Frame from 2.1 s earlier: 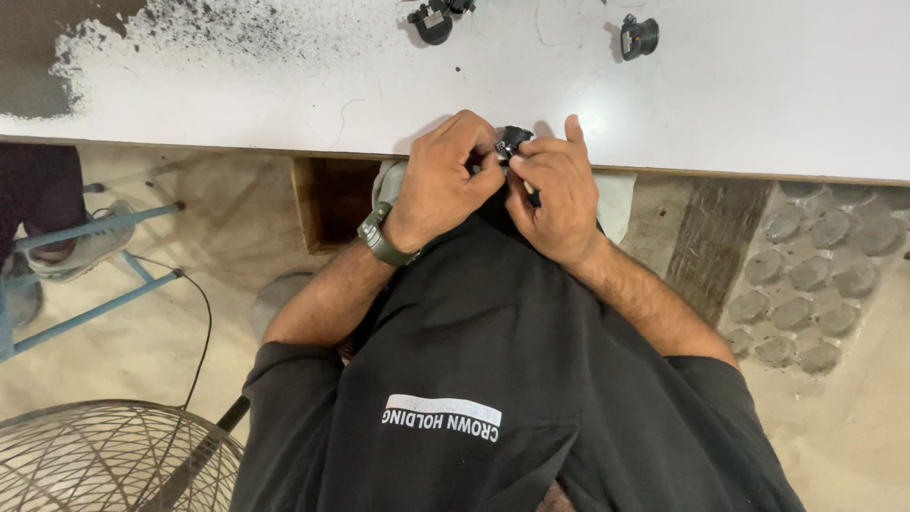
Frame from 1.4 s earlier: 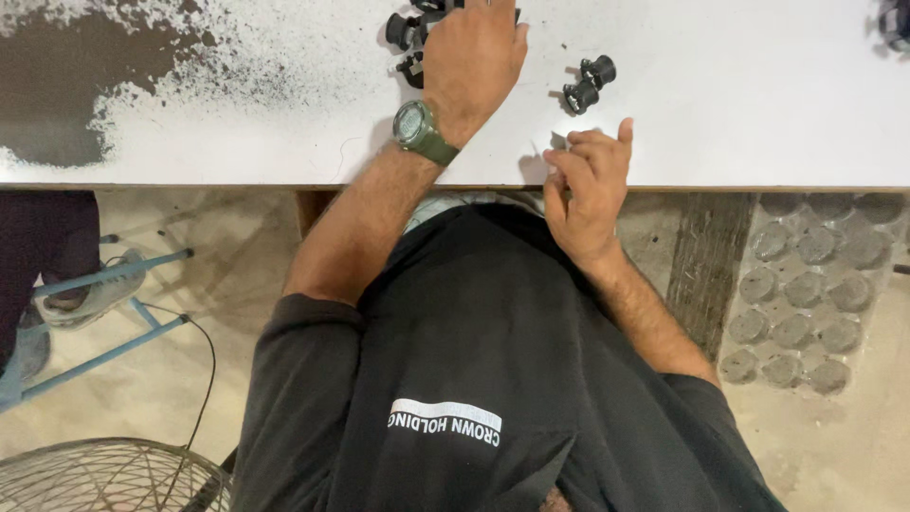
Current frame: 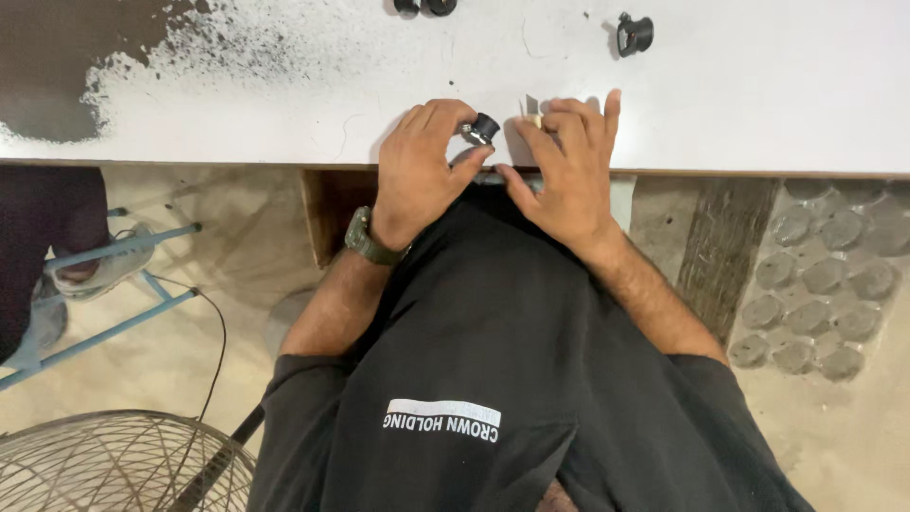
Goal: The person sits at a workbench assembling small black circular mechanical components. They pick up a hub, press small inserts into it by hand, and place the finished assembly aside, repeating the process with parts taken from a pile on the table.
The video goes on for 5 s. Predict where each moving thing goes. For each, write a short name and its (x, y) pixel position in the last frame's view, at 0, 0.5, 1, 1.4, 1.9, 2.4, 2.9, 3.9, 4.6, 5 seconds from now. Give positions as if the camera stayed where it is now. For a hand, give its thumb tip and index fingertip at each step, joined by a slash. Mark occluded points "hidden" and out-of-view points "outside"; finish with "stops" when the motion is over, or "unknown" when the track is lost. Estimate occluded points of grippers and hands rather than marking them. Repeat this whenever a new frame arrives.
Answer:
small craft knife: (533, 114) (528, 125) (526, 187) (525, 191) (509, 177) (521, 148) (534, 118) (532, 132) (538, 172) (575, 112)
black round spool hub: (482, 128) (500, 143) (497, 145) (500, 143) (498, 144) (498, 142) (500, 142) (499, 145) (518, 127) (608, 41)
left hand: (481, 147)/(467, 118) (482, 161)/(486, 145) (479, 165)/(479, 156) (490, 166)/(489, 161) (482, 159)/(482, 155) (479, 161)/(479, 157) (484, 143)/(480, 140) (476, 156)/(469, 148) (484, 136)/(477, 132) outside
right hand: (506, 171)/(521, 129) (497, 164)/(514, 134) (514, 176)/(514, 167) (510, 175)/(512, 169) (509, 180)/(511, 184) (508, 165)/(506, 169) (499, 160)/(509, 128) (510, 168)/(517, 146) (530, 153)/(526, 143) (574, 141)/(566, 124)

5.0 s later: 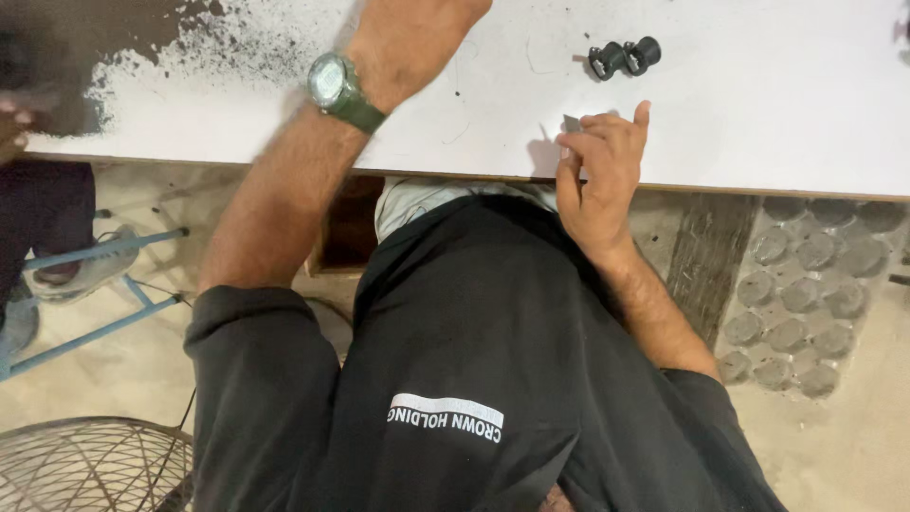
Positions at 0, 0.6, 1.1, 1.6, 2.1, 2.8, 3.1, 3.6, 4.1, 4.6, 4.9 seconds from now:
small craft knife: (573, 127) (530, 128) (523, 196) (521, 198) (506, 186) (515, 192) (520, 167) (528, 125) (521, 134) (534, 153) (521, 197)
left hand: (463, 10)/(471, 6) (494, 168)/(493, 136) (484, 166)/(481, 164) (490, 169)/(488, 170) (483, 164)/(485, 160) (483, 161)/(484, 159) (480, 160)/(483, 154) (471, 158)/(470, 150) (484, 168)/(482, 164) (476, 161)/(472, 157) (482, 167)/(476, 162)
right hand: (571, 154)/(564, 138) (501, 166)/(516, 136) (509, 187)/(516, 174) (508, 181)/(511, 174) (509, 186)/(507, 187) (506, 170)/(503, 170) (504, 170)/(498, 167) (496, 168)/(508, 139) (499, 179)/(510, 151) (521, 177)/(521, 164) (510, 188)/(515, 178)

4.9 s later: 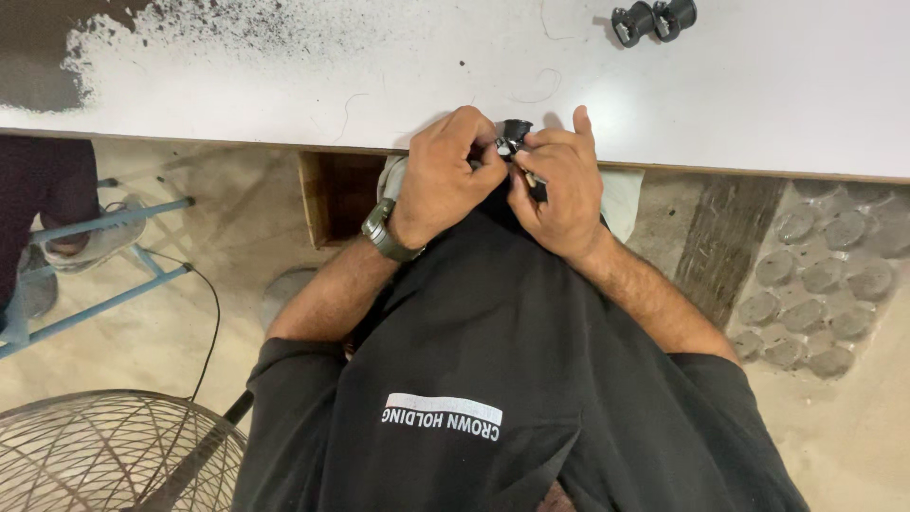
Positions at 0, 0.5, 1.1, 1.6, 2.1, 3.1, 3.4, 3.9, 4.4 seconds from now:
small craft knife: (530, 178) (532, 187) (575, 104) (533, 85) (545, 97) (535, 170) (534, 171) (532, 172) hidden
black round spool hub: (513, 137) (512, 139) (610, 18) stops
black round spool hub: hidden hidden (447, 24) (496, 114) (517, 118) stops
left hand: (488, 145)/(482, 139) (491, 151)/(485, 145) (455, 36)/(448, 7) (476, 123)/(482, 113) (487, 132)/(504, 109) (491, 133)/(493, 130) (497, 141)/(494, 140) (487, 136)/(488, 129) (489, 133)/(492, 127)
right hand: (519, 167)/(524, 158) (520, 167)/(519, 162) (575, 130)/(560, 114) (498, 139)/(511, 106) (513, 144)/(532, 114) (520, 150)/(525, 142) (518, 153)/(521, 145) (523, 155)/(522, 149) (520, 146)/(514, 146)

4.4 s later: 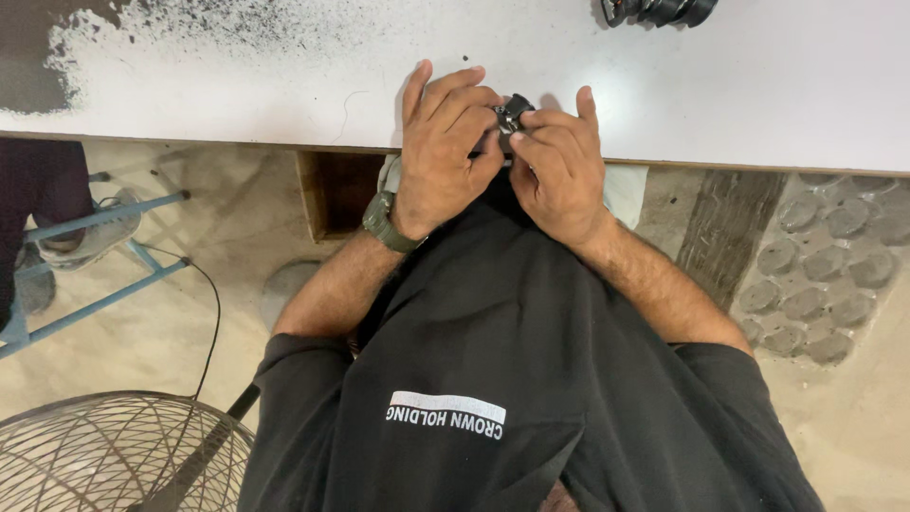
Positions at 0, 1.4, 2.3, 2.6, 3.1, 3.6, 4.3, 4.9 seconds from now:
black round spool hub: (515, 112) (502, 120) (501, 123) (502, 122) (502, 121) (500, 120) (504, 127) (502, 128)
left hand: (491, 129)/(494, 122) (469, 133)/(475, 101) (470, 129)/(469, 112) (469, 128)/(471, 123) (466, 124)/(467, 114) (472, 118)/(473, 119) (479, 126)/(477, 111) (473, 127)/(470, 125)
right hand: (523, 141)/(517, 142) (502, 141)/(519, 114) (500, 143)/(520, 118) (498, 144)/(520, 117) (497, 141)/(519, 116) (495, 143)/(516, 117) (507, 147)/(523, 125) (505, 146)/(522, 124)

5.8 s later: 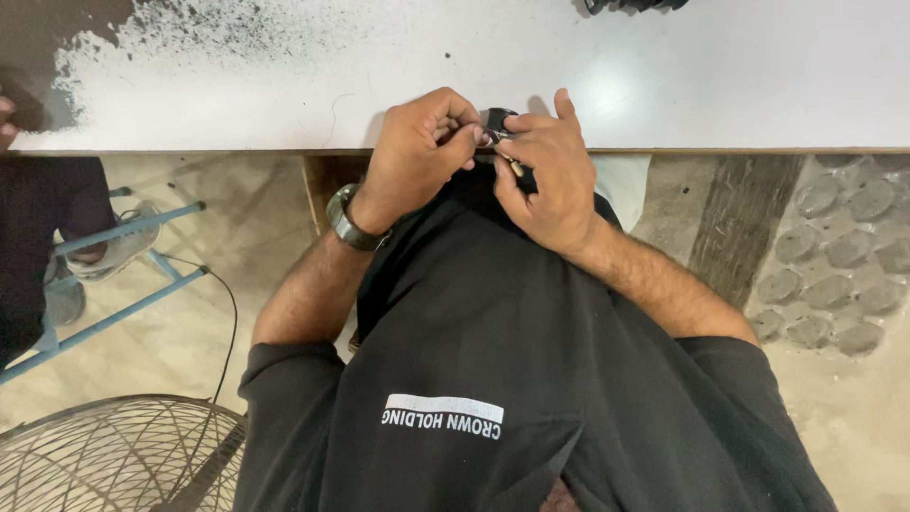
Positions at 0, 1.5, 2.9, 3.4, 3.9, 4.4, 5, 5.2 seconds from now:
small craft knife: (519, 171) (570, 75) (526, 156) (526, 162) (499, 146) (510, 112) (524, 67) (519, 84)
black round spool hub: (499, 124) (599, 9) stops
black round spool hub: hidden outside (498, 109) (498, 109) (496, 108) (491, 107) (489, 98) (492, 111)
left hand: (477, 126)/(476, 127) outside (479, 129)/(478, 117) (485, 128)/(483, 124) (477, 128)/(476, 122) (474, 126)/(473, 121) (463, 102)/(463, 88) (481, 112)/(477, 111)
right hand: (503, 158)/(507, 148) (570, 112)/(557, 93) (512, 141)/(516, 134) (511, 146)/(513, 138) (507, 151)/(507, 152) (506, 138)/(498, 138) (494, 122)/(508, 86) (493, 129)/(504, 100)

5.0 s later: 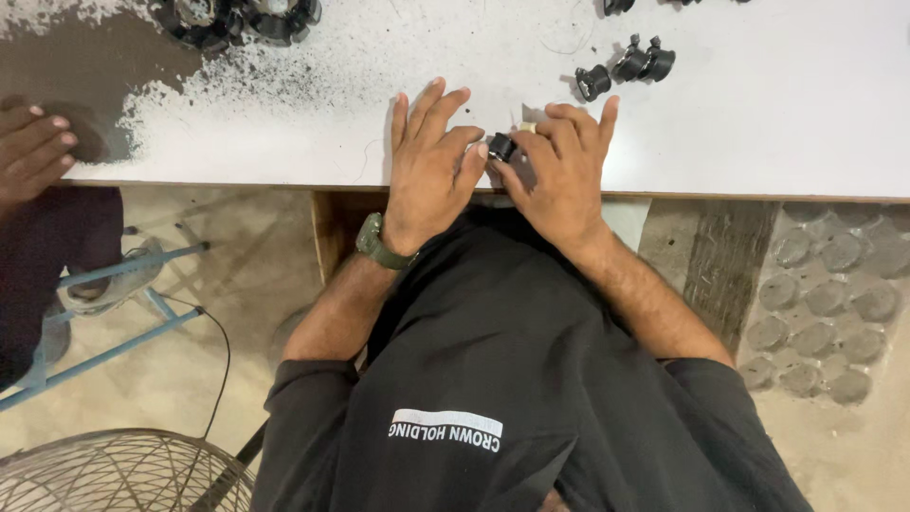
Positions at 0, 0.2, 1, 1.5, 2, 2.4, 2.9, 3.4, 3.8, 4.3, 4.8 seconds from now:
small craft knife: (530, 122) (526, 137) (523, 142) (520, 141) (523, 137) (527, 206) (570, 151) (552, 130) (525, 145) (541, 141) (535, 208)
black round spool hub: (500, 146) (503, 158) (499, 162) (500, 163) (502, 161) (512, 165) (557, 113) (581, 91) stops
black round spool hub: hidden hidden hidden hidden hidden hidden hidden (471, 2) (498, 167) (506, 162) (507, 163)
left hand: (477, 149)/(477, 139) (493, 158)/(489, 158) (478, 164)/(479, 150) (474, 169)/(475, 167) (474, 163)/(471, 160) (493, 173)/(485, 167) (494, 109)/(482, 102) (482, 16)/outside (484, 178)/(502, 141) (482, 188)/(482, 173) (493, 181)/(493, 171)
right hand: (503, 168)/(517, 137) (502, 174)/(513, 149) (498, 180)/(513, 155) (492, 179)/(513, 158) (499, 179)/(515, 155) (515, 199)/(521, 188) (560, 142)/(565, 133) (546, 161)/(533, 143) (504, 186)/(515, 161) (510, 185)/(525, 157) (518, 192)/(523, 186)

